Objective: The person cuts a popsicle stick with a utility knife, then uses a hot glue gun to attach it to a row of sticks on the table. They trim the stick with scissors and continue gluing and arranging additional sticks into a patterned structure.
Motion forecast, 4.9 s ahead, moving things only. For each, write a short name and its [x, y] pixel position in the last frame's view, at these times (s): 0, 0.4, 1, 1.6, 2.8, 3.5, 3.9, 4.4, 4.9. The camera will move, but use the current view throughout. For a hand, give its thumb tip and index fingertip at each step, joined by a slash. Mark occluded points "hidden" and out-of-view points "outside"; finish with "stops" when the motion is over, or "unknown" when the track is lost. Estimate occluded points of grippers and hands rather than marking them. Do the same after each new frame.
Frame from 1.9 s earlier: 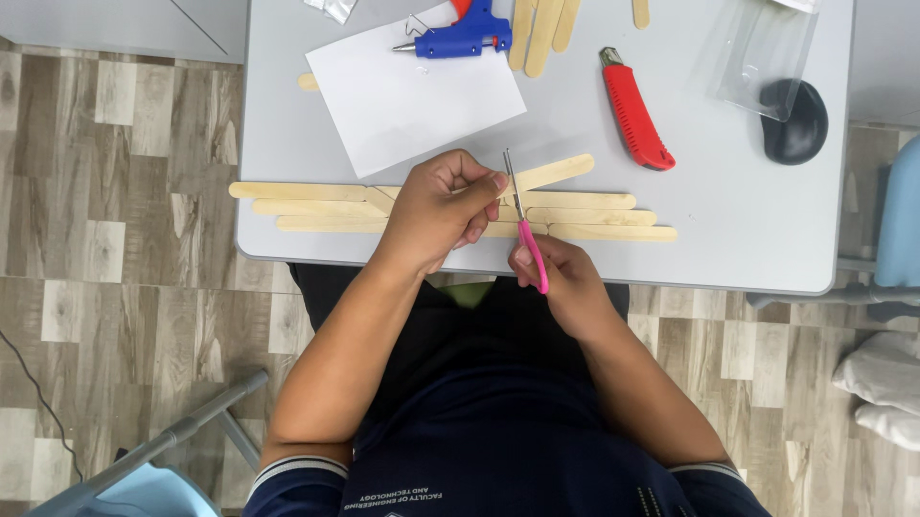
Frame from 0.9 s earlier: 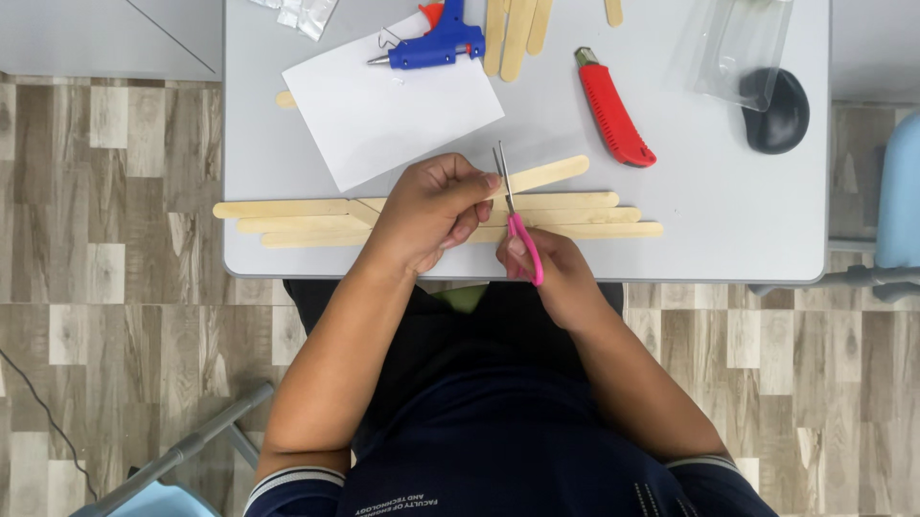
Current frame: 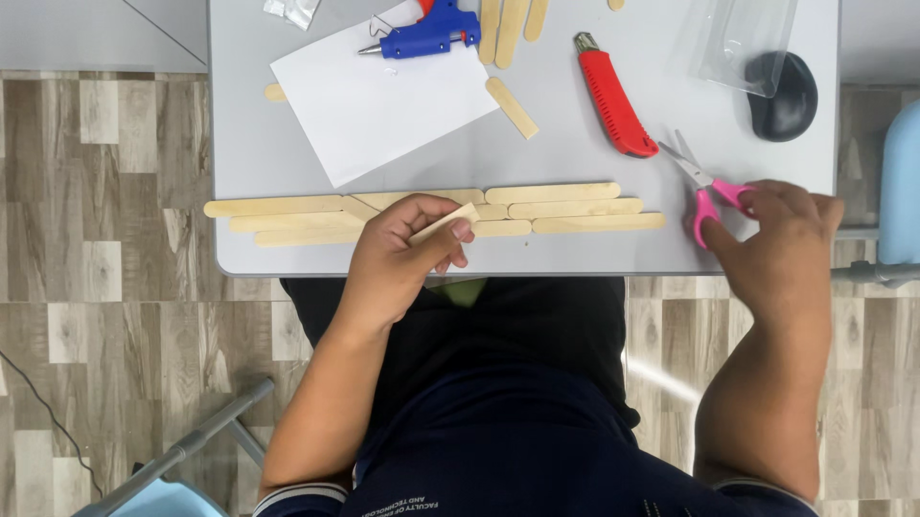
pink-handled scissors: [704, 182] [721, 169] stops
wooden popsicle stick piece: [446, 223] [475, 257] [491, 324] [491, 327] [503, 207] [511, 226] [503, 248] [510, 255] [504, 271]
left hand: [465, 225]/[465, 214] [486, 269]/[488, 256] [504, 328]/[497, 321] [497, 339]/[487, 327] [497, 236]/[497, 217] [484, 238]/[485, 226] [490, 256]/[484, 245] [493, 270]/[491, 260] [491, 287]/[487, 276]
right hand: [704, 221]/[738, 205] [730, 213]/[775, 169] [517, 324]/[516, 312] [524, 328]/[525, 315] [534, 204]/[534, 186] [527, 234]/[536, 229] [521, 251]/[526, 240] [530, 257]/[522, 245] [531, 269]/[525, 259]

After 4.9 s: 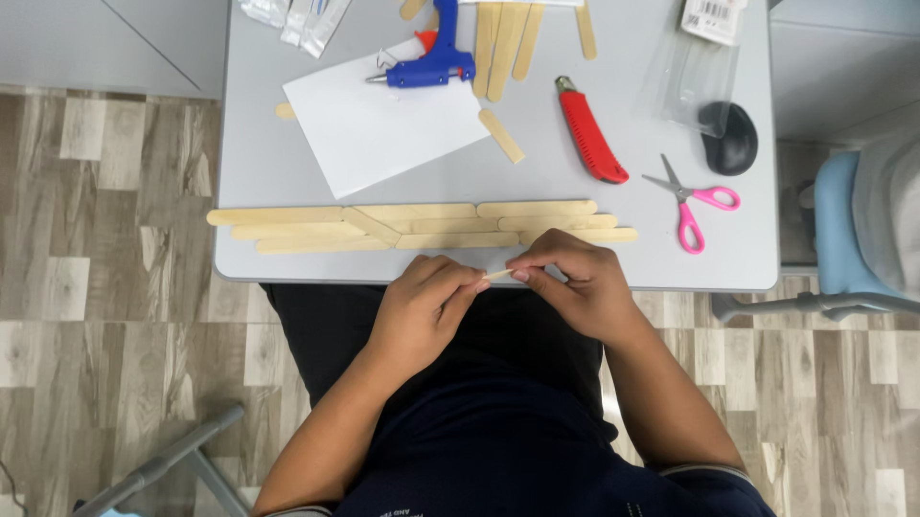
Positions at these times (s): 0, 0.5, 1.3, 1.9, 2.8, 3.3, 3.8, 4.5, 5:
wooden popsicle stick piece: [496, 274] [488, 223] stops
left hand: [484, 288]/[481, 278] [470, 241]/[472, 226] [492, 256]/[483, 230] [486, 257]/[483, 229] [483, 256]/[480, 228] [484, 256]/[481, 229] stops
right hand: [520, 273]/[514, 264] [552, 164]/[554, 145] [510, 240]/[512, 219] [508, 242]/[511, 222] [596, 164]/[616, 139] [504, 244]/[504, 224] [497, 252]/[503, 227] [518, 256]/[519, 233] [527, 248]/[525, 239]

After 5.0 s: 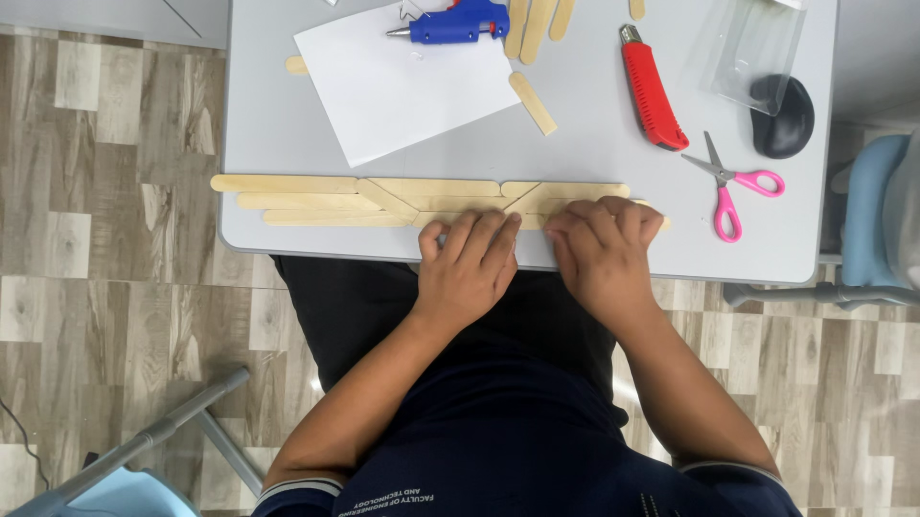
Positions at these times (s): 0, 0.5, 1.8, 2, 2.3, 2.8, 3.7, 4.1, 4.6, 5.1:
short wooden popsicle stick piece: [533, 103] [533, 103] [533, 103] [533, 103] [533, 103] [570, 117] [578, 112] stops
right hand: [558, 231]/[557, 221] [550, 230]/[553, 213] [662, 112]/[671, 144] [682, 86]/[678, 37] [552, 114]/[566, 80] [582, 131]/[580, 106] [669, 118]/[671, 112] [548, 178]/[551, 170] [618, 145]/[627, 138] outside

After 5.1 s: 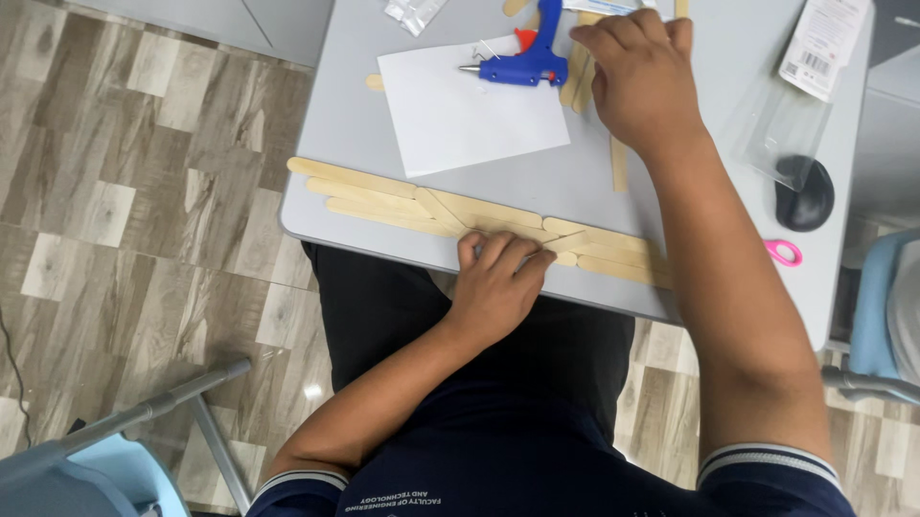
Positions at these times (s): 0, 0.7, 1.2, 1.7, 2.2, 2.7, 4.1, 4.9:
wooden popsicle stick piece: [562, 243] [422, 68] [430, 70] outside outside outside outside outside
blue hot glue gun: [528, 65] [532, 60] outside outside outside [499, 6] outside outside
left hand: [544, 267]/[550, 253] [406, 60]/[413, 53] [409, 62]/[413, 56] outside [391, 3]/outside [388, 2]/outside [382, 8]/outside [363, 8]/outside
right hand: [599, 56]/[572, 29] [544, 18]/[524, 2] outside outside [496, 15]/outside [506, 25]/outside [527, 16]/outside outside

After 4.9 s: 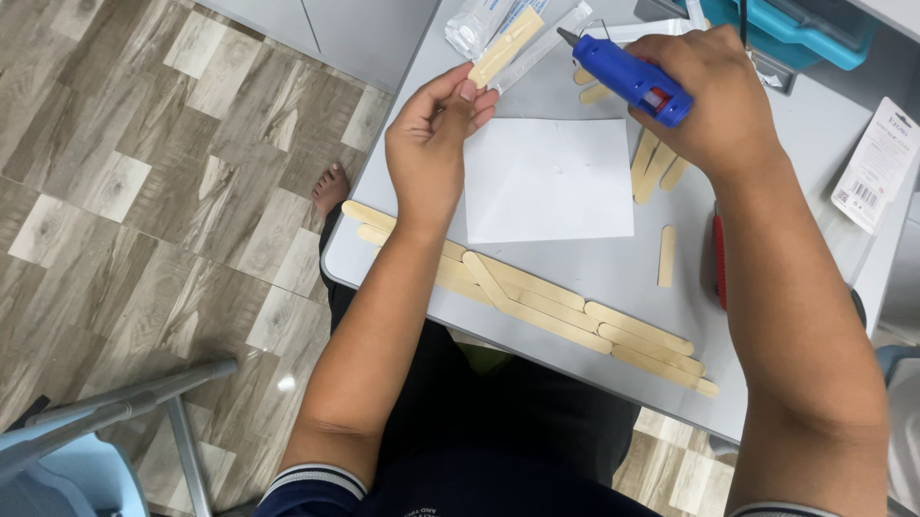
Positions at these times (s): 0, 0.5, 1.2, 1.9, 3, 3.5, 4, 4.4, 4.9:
wooden popsicle stick piece: [506, 47] [508, 51] [629, 297] [617, 421] [773, 426] [751, 407] [662, 350] [657, 349] [607, 446]
blue hot glue gun: [631, 79] [596, 169] [614, 189] stops
panel of joined popsicle sticks: [532, 300] [532, 300] [532, 300] [532, 300] [561, 280] [553, 306] [545, 307] stops
left hand: [467, 87]/[475, 62] [469, 87]/[474, 62] [575, 294]/[588, 276] [579, 412]/[593, 403] [607, 306]/[604, 296] [601, 341]/[603, 321] [590, 358]/[591, 338] [581, 360]/[586, 342] [613, 406]/[624, 401]
right hand: [632, 101]/[636, 62] [607, 148]/[583, 124] [694, 315]/[688, 295] [643, 445]/[654, 420] [815, 455]/[807, 440] [769, 432]/[791, 423] [638, 379]/[657, 378] [639, 387]/[648, 376] [610, 476]/[614, 477]

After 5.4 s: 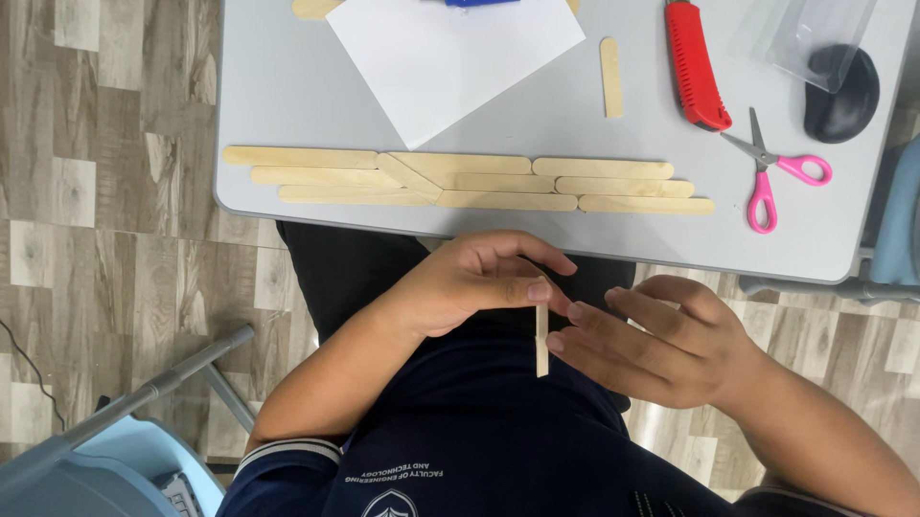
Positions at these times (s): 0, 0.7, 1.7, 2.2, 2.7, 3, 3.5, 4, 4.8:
wooden popsicle stick piece: [542, 330] [547, 356] [539, 182] [545, 192] stops
left hand: [541, 291]/[566, 273] [548, 292]/[580, 279] [528, 219]/[521, 194] [528, 225]/[523, 201] [527, 227]/[523, 200] [528, 230]/[525, 205] [505, 235]/[521, 202] [512, 229]/[524, 196] [519, 236]/[524, 197]
right hand: [572, 332]/[552, 339] [571, 345]/[550, 341] [579, 196]/[575, 164] [569, 228]/[573, 197] [550, 229]/[561, 188] [549, 228]/[562, 189] [534, 247]/[555, 196] [522, 246]/[546, 188] [522, 244]/[548, 196]

